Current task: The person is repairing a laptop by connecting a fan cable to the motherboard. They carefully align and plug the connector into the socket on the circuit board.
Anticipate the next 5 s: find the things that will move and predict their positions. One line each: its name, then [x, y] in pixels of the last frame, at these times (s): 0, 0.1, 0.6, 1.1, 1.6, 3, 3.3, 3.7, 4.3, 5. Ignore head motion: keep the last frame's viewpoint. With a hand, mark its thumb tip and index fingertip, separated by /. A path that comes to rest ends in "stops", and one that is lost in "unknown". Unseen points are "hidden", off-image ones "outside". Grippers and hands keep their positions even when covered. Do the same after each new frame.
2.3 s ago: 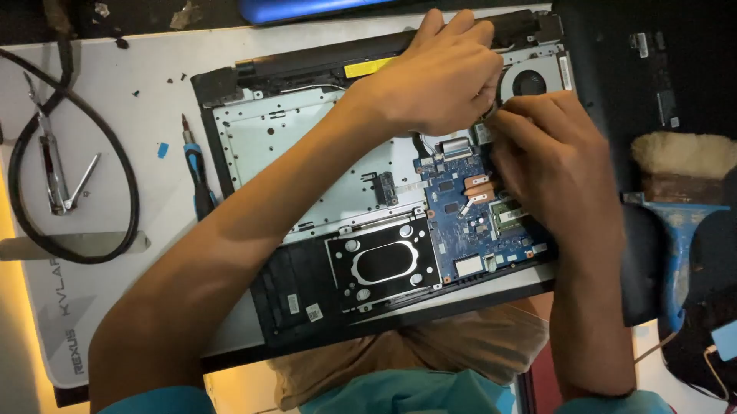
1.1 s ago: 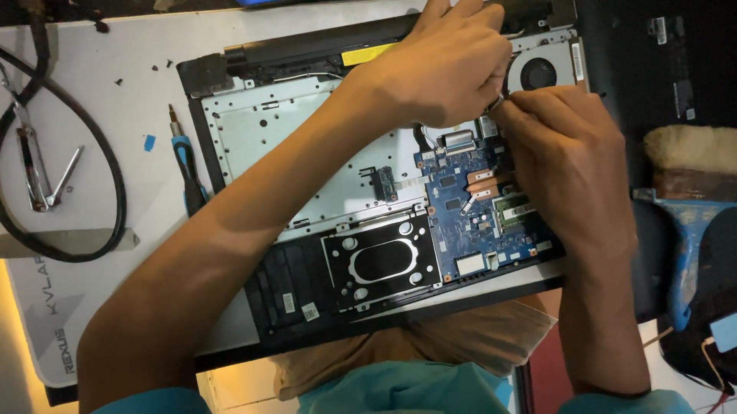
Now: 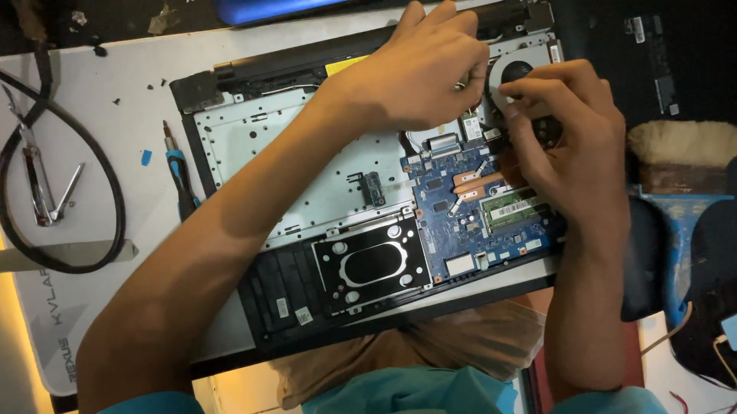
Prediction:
left hand: [471, 81]/[460, 83] [469, 84]/[456, 88] [466, 82]/[455, 91] [465, 79]/[454, 90] [465, 81]/[450, 94] [472, 87]/[462, 90] [466, 87]/[458, 90] [466, 92]/[459, 91] [470, 96]/[459, 91] [467, 99]/[454, 95]
right hand: [510, 116]/[505, 93] [508, 116]/[505, 93] [503, 118]/[499, 100] [493, 128]/[485, 112] [494, 130]/[484, 111] [489, 120]/[484, 110] [507, 115]/[505, 94] [504, 114]/[505, 93] [499, 118]/[500, 97] [497, 123]/[491, 107]

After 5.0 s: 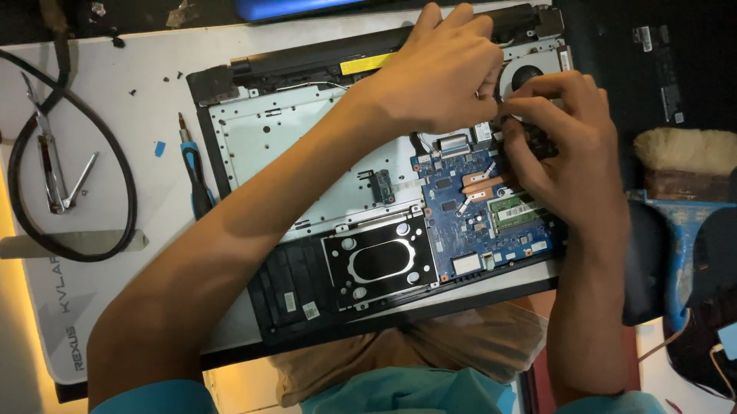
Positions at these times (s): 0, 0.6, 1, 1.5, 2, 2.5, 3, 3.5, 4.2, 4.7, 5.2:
thin fan cable with connector: [496, 120] [497, 119] [497, 119] [498, 117] [499, 116] [496, 123] hidden hidden [484, 114] [483, 108] [485, 120]
left hand: [478, 105]/[466, 101] [476, 103]/[464, 103] [473, 98]/[467, 100] [478, 101]/[467, 101] [475, 97]/[465, 101] [476, 101]/[467, 103] [473, 95]/[466, 101] [473, 91]/[466, 98] [476, 90]/[471, 93] [469, 101]/[469, 103] [463, 112]/[474, 88]
right hand: [509, 129]/[503, 113] [503, 134]/[499, 125] [499, 126]/[492, 114] [496, 128]/[497, 120] [515, 119]/[511, 105] [501, 137]/[498, 118] [495, 124]/[492, 115] [497, 124]/[487, 108] [508, 138]/[489, 119] [516, 125]/[504, 97] [560, 105]/[543, 84]

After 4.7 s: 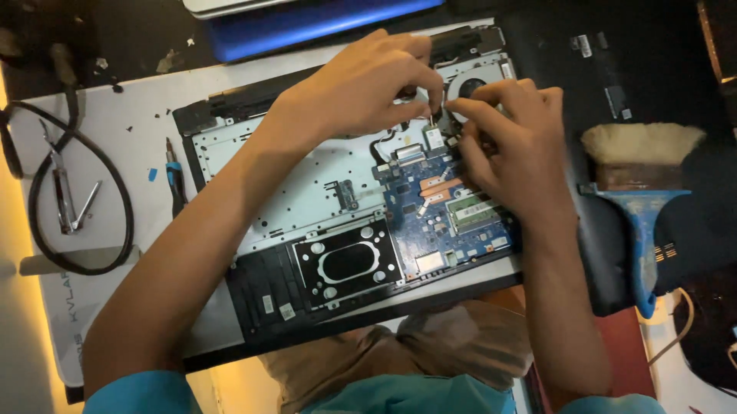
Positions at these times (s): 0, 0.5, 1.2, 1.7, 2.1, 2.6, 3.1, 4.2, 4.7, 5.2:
thin fan cable with connector: [440, 116] [443, 126] [446, 118] [454, 124] [455, 126] [453, 125] [448, 135] stops
left hand: [423, 111]/[424, 112] [420, 121]/[429, 99] [378, 118]/[380, 112] [430, 145]/[421, 124] [429, 132]/[429, 130] [434, 120]/[434, 109] [430, 119]/[433, 120] [434, 130]/[427, 130] stops
right hand: [467, 128]/[451, 104] [502, 106]/[483, 90] [463, 136]/[460, 124] [472, 123]/[474, 119] [471, 123]/[475, 125] [471, 121]/[476, 121] [468, 144]/[450, 130] [452, 165]/[449, 146] stops

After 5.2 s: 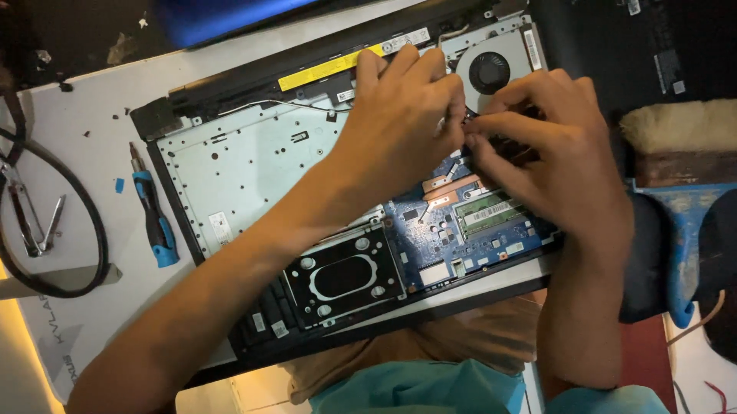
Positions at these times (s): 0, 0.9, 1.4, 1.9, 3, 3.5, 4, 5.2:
thin fan cable with connector: [470, 117] [466, 117] [471, 117] [466, 118] [464, 122] [459, 127] [460, 131] [453, 130]
right hand: [475, 147]/[474, 133] [474, 143]/[473, 132] [519, 133]/[485, 120] [486, 145]/[475, 127] [471, 139]/[474, 122] [479, 143]/[478, 126] [473, 144]/[488, 140] [464, 142]/[478, 134]

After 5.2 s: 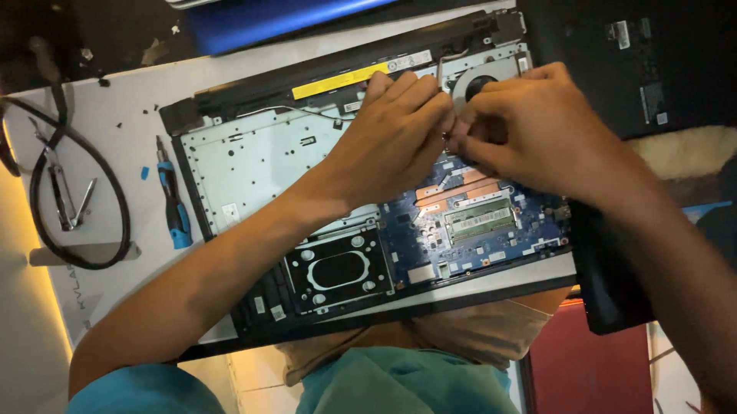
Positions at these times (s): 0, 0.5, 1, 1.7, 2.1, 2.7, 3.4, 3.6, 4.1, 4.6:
left hand: [443, 125]/[441, 131] [425, 121]/[448, 111] [424, 119]/[445, 115] [434, 133]/[442, 126] [439, 131]/[439, 126] [442, 126]/[436, 123] [444, 126]/[439, 118] [441, 124]/[436, 117] [452, 155]/[440, 123] [450, 150]/[440, 122]
right hand: [459, 151]/[472, 143] [461, 152]/[460, 138] [450, 140]/[477, 140] [476, 153]/[476, 129] [467, 137]/[481, 137] [470, 140]/[468, 134] [466, 141]/[474, 142] [475, 138]/[477, 139] [469, 139]/[471, 143] [474, 141]/[477, 137]

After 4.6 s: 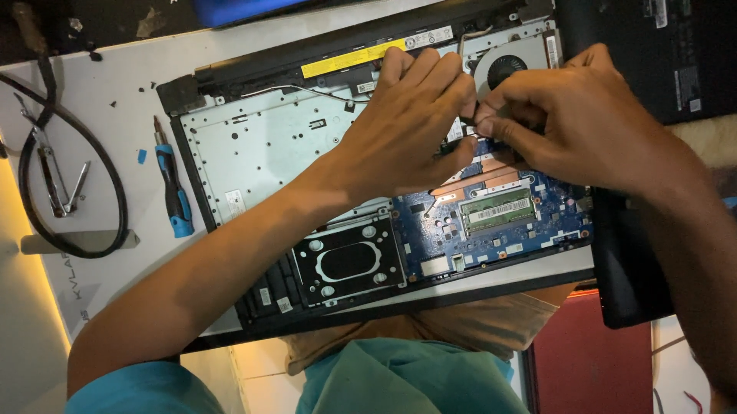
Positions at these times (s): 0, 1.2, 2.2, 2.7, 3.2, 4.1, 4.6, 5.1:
thin fan cable with connector: [470, 124] [473, 132] [488, 133] [486, 127] [486, 134] [487, 131] [488, 131] [489, 125]
left hand: [471, 138]/[463, 108] [469, 115]/[460, 102] [479, 113]/[468, 105] [472, 116]/[463, 115] [472, 120]/[464, 120] [476, 117]/[476, 110] [474, 116]/[470, 112] [478, 123]/[472, 111]
right hand: [494, 129]/[497, 125] [483, 128]/[490, 135] [507, 151]/[494, 124] [504, 163]/[497, 138] [503, 177]/[487, 143] [497, 173]/[489, 138] [495, 171]/[487, 139] [490, 166]/[485, 132]

